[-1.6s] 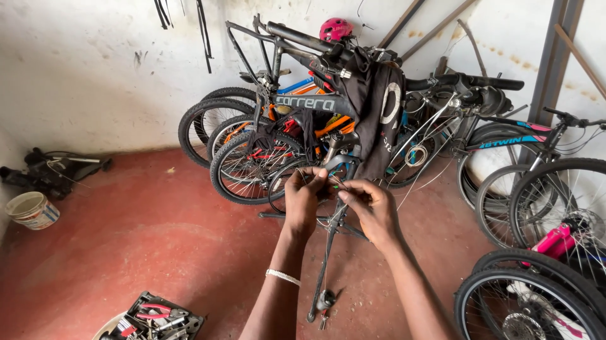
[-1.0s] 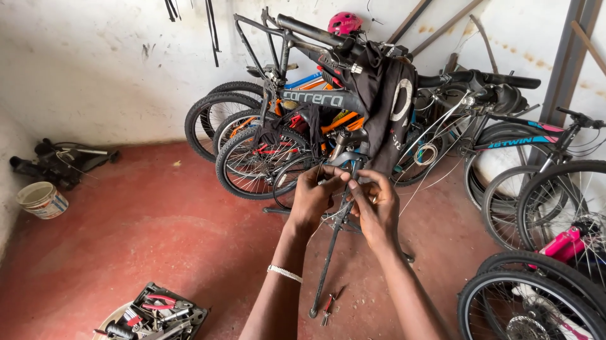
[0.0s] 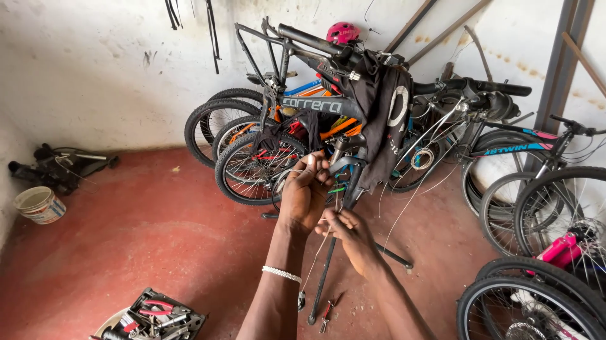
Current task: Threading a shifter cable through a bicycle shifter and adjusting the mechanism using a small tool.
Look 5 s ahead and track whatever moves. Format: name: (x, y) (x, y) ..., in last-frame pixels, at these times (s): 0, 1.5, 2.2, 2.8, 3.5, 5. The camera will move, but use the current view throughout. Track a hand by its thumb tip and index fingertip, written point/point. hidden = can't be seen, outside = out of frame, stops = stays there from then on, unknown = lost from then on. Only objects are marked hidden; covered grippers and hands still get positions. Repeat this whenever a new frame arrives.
black twist shifter with cable: (301, 300) (300, 278) (327, 235) (298, 176) (324, 170) (351, 183)
left hand: (312, 158)/(321, 155) (326, 184)/(333, 186) (310, 208)/(318, 200) (286, 172)/(294, 159) (301, 166)/(325, 142) (350, 195)/(351, 157)
right hand: (325, 210)/(319, 215) (367, 198)/(338, 209) (374, 205)/(352, 223) (343, 219)/(329, 203) (325, 211)/(331, 196) (339, 192)/(356, 166)

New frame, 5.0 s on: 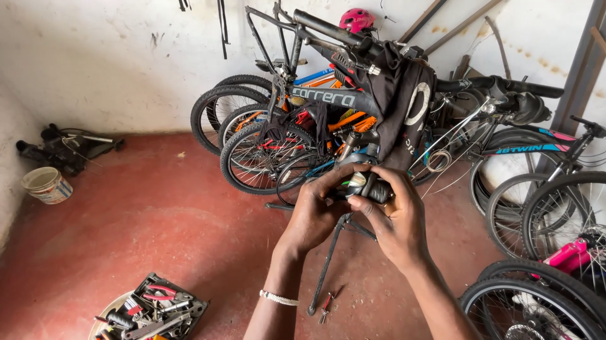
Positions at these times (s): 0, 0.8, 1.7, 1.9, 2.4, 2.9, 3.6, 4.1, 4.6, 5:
black twist shifter with cable: (367, 187) (377, 180) (361, 186) (355, 182) (359, 178) (364, 183) (363, 185) (365, 187) (362, 186) (349, 196)
left hand: (366, 200)/(369, 160) (338, 179)/(338, 172) (345, 192)/(363, 169) (342, 191)/(355, 177) (360, 194)/(367, 161) (362, 197)/(373, 171) (348, 192)/(370, 187) (347, 192)/(367, 179) (339, 173)/(368, 176) (317, 168)/(354, 183)
right hand: (354, 197)/(373, 169) (359, 197)/(389, 194) (355, 205)/(374, 181) (353, 203)/(371, 195) (361, 196)/(378, 192) (358, 198)/(380, 181) (361, 195)/(374, 188) (361, 201)/(369, 187) (362, 208)/(350, 198) (348, 220)/(357, 189)

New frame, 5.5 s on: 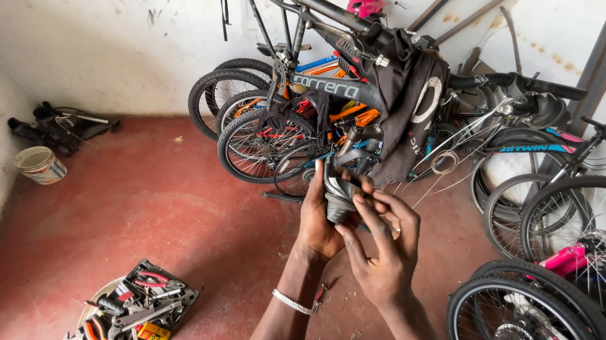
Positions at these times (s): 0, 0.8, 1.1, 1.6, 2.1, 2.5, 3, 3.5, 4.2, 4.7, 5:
black twist shifter with cable: (340, 197) (283, 226) (234, 312) outside outside outside outside outside (197, 309) (224, 311) (220, 313)
screwdriver with black and yellow handle: hidden hidden hidden outside outside outside outside outside (244, 303) (231, 261) (226, 270)
left hand: (318, 163)/(347, 184) (248, 206)/(289, 210) (213, 297)/(229, 288) outside outside outside outside outside (168, 306)/(184, 304) (220, 289)/(221, 313) (219, 292)/(216, 315)
right hand: (343, 224)/(361, 199) (293, 241)/(292, 240) (247, 322)/(241, 299) outside outside outside outside outside (235, 303)/(228, 312) (234, 257)/(222, 257) (229, 268)/(218, 268)

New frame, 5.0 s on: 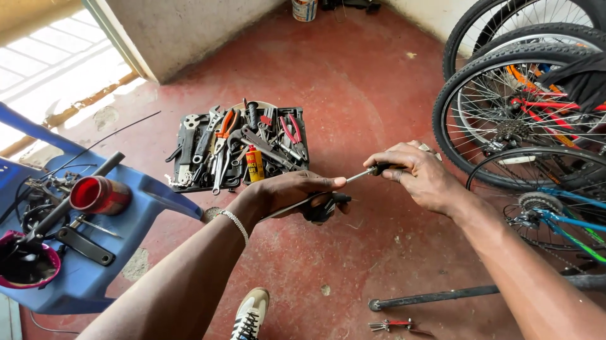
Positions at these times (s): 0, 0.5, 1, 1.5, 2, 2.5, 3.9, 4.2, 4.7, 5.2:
black twist shifter with cable: (321, 207) (322, 194) (361, 184) (517, 165) hidden hidden hidden hidden hidden hidden
screwdriver with black and yellow handle: (376, 170) (377, 163) (396, 179) (587, 191) hidden hidden hidden hidden hidden hidden
left hand: (345, 182)/(315, 204) (351, 174)/(318, 194) (405, 161)/(380, 194) outside/(539, 182) unknown
right hand: (378, 175)/(366, 160) (381, 169)/(368, 153) (394, 184)/(391, 171) outside/(579, 188) unknown

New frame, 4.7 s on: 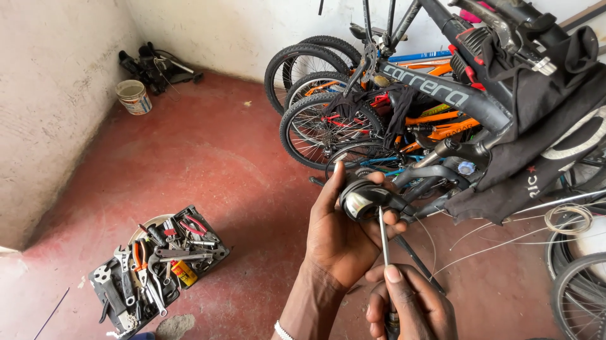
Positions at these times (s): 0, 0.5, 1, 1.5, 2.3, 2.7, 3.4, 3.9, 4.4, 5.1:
black twist shifter with cable: (364, 200) (355, 202) (354, 201) (348, 198) (328, 180) (309, 186) (288, 207) (223, 279) outside outside
screwdriver with black and yellow handle: (387, 274) (378, 271) (376, 266) (369, 255) (355, 238) (336, 239) (310, 260) (243, 339) (160, 336) (98, 339)
left hand: (340, 165)/(384, 179) (327, 164)/(374, 181) (329, 162)/(370, 186) (324, 163)/(360, 183) (290, 161)/(330, 159) (274, 159)/(316, 163) (277, 178)/(288, 189) (188, 262)/(220, 262) outside outside/(131, 333)
right hand: (392, 268)/(365, 283) (387, 272)/(358, 285) (386, 270)/(358, 282) (380, 266)/(353, 276) (377, 246)/(353, 261) (364, 250)/(342, 263) (349, 256)/(328, 272) (301, 269)/(284, 286) (206, 283)/(198, 300) (137, 304)/(135, 308)

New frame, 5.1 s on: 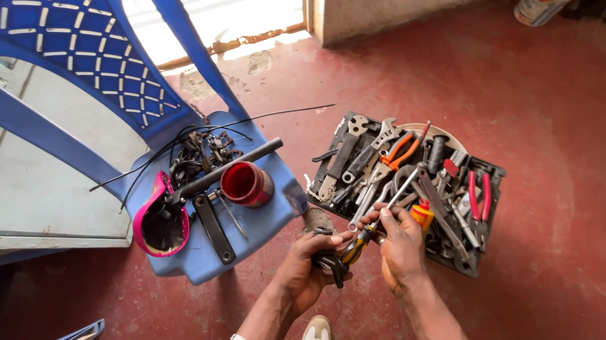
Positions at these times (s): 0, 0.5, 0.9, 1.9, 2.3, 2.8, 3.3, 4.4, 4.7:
black twist shifter with cable: (327, 255) (332, 203) (329, 186) (323, 182) (323, 183) (340, 183) (368, 231) (341, 209) (325, 195)
screwdriver with black and yellow handle: (370, 227) (362, 173) (366, 143) stops
yellow glue bottle with red cap: (421, 218) (421, 218) (421, 218) (421, 218) (421, 218) (422, 224) (380, 210) (342, 187) (334, 176)
left hand: (338, 240)/(352, 234) (343, 188)/(336, 187) (345, 181)/(332, 179) (340, 182)/(326, 179) (341, 189)/(328, 182) (345, 188)/(334, 166) (394, 205)/(378, 197) (363, 176)/(342, 175) (354, 166)/(326, 172)
right hand: (385, 210)/(376, 209) (354, 195)/(364, 169) (358, 183)/(365, 159) (377, 194)/(368, 177) (367, 202)/(368, 195) (411, 230)/(435, 226) (373, 222)/(390, 206) (432, 220)/(446, 214) (432, 222)/(442, 214)

